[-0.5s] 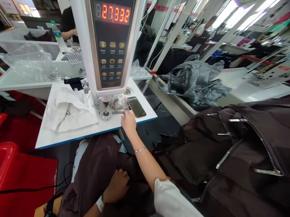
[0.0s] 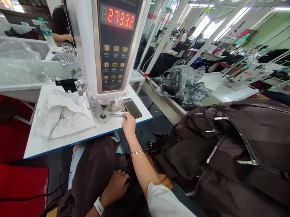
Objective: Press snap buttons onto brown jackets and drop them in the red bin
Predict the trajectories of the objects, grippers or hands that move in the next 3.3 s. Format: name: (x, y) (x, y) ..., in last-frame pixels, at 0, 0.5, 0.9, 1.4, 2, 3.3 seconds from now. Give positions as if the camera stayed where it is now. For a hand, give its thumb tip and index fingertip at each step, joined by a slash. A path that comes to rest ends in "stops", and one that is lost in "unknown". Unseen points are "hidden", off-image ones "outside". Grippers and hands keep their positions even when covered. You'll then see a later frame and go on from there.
brown jacket: (97, 174) (97, 178) (95, 176) (96, 175) (99, 169) (103, 167)
left hand: (128, 183)/(130, 180) (128, 185)/(130, 181) (128, 186)/(129, 182) (128, 185)/(130, 181) (129, 179)/(131, 177) (130, 177)/(132, 175)
right hand: (125, 117)/(122, 115) (105, 113)/(108, 111) (107, 114)/(107, 108) (109, 115)/(108, 109) (109, 116)/(105, 109) (114, 105)/(110, 104)

